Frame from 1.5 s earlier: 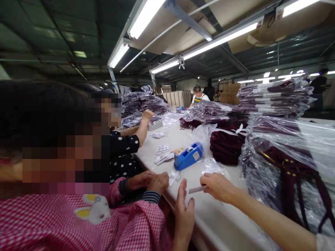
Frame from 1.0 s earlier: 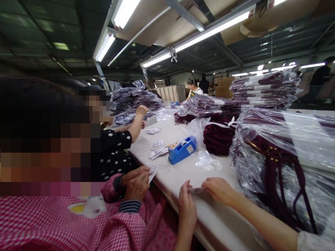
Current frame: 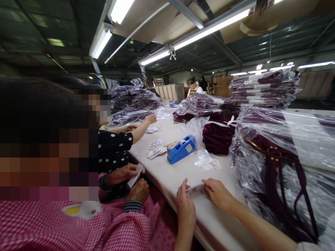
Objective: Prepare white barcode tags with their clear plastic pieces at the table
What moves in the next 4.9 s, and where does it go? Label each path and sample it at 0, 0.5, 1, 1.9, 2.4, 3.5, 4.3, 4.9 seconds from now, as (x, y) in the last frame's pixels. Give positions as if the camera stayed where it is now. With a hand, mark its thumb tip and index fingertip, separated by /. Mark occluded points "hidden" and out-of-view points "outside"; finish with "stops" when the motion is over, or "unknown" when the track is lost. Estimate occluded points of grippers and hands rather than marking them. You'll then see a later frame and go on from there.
white barcode tag with string: (196, 188) (196, 187) (199, 185) (211, 173) (219, 166) (222, 161) (211, 168) (225, 164)
small clear plastic sleeve: hidden hidden hidden hidden (201, 159) (200, 161) (201, 195) (199, 195)
left hand: (186, 194)/(186, 180) (186, 195)/(187, 183) (188, 192)/(191, 179) (189, 192)/(195, 190) (198, 164)/(201, 163) (197, 158)/(195, 162) (202, 171)/(200, 174) (198, 172)/(198, 175)
right hand: (208, 186)/(200, 185) (208, 189)/(202, 182) (208, 185)/(203, 178) (201, 171)/(200, 175) (220, 167)/(217, 172) (223, 162)/(220, 163) (213, 167)/(210, 165) (226, 166)/(224, 169)

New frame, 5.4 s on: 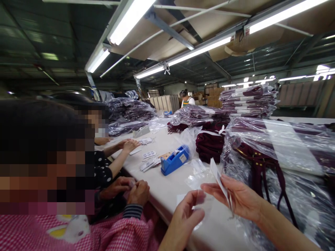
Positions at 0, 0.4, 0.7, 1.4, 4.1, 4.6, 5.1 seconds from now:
white barcode tag with string: (219, 180) (223, 182) (228, 190) (222, 205) hidden outside outside
small clear plastic sleeve: (200, 212) (205, 225) (211, 228) (211, 230) hidden hidden hidden
left hand: (207, 210)/(207, 196) (210, 210)/(210, 218) (216, 230)/(214, 235) (218, 235)/(216, 238) unknown
right hand: (219, 181)/(215, 181) (225, 185)/(217, 182) (234, 192)/(234, 200) (231, 207)/(230, 211) unknown

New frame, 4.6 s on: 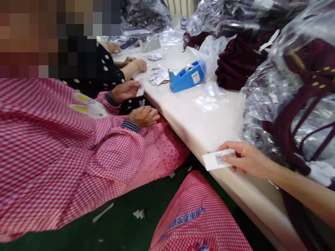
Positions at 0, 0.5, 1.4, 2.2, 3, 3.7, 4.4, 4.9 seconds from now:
white barcode tag with string: (219, 160) (213, 159) (226, 138) (208, 150) (243, 129) (257, 141) (274, 155) (266, 157)
small clear plastic sleeve: hidden hidden (204, 93) (205, 128) (197, 177) (204, 184) (215, 181) (208, 181)
right hand: (224, 160)/(219, 157) (222, 159)/(213, 157) (234, 135)/(221, 114) (214, 150)/(215, 145) (256, 131)/(256, 123) (273, 145)/(268, 136) (294, 160)/(286, 147) (282, 161)/(276, 152)

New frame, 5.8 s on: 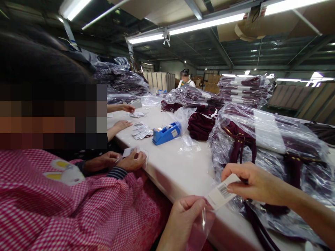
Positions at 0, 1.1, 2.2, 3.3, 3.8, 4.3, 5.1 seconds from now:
white barcode tag with string: (223, 192) (219, 192) (202, 180) (215, 188) (222, 192) (226, 218) (221, 213)
small clear plastic sleeve: (203, 222) (205, 221) (192, 185) (196, 199) (193, 191) (197, 195) (199, 198)
left hand: (207, 200)/(212, 210) (207, 200)/(210, 202) (190, 175)/(192, 179) (197, 181)/(199, 178) (189, 190)/(189, 196) (190, 200)/(194, 200) (193, 204)/(201, 200)
right hand: (232, 190)/(227, 190) (228, 190)/(219, 185) (209, 182)/(208, 184) (211, 182)/(203, 180) (217, 185)/(212, 188) (216, 206)/(216, 226) (214, 207)/(212, 217)

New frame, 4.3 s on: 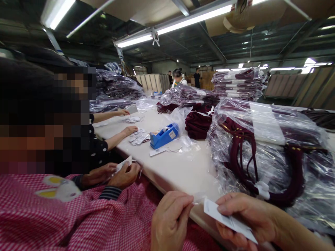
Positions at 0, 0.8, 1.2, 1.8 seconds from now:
white barcode tag with string: (229, 220) (225, 215) (224, 214) (199, 186)
small clear plastic sleeve: (198, 199) (200, 202) (202, 204) (192, 208)
left hand: (191, 206)/(195, 205) (195, 209)/(203, 204) (200, 212)/(207, 206) (193, 194)/(197, 197)
right hand: (218, 209)/(220, 231) (217, 209)/(216, 221) (215, 208)/(211, 211) (203, 182)/(199, 171)

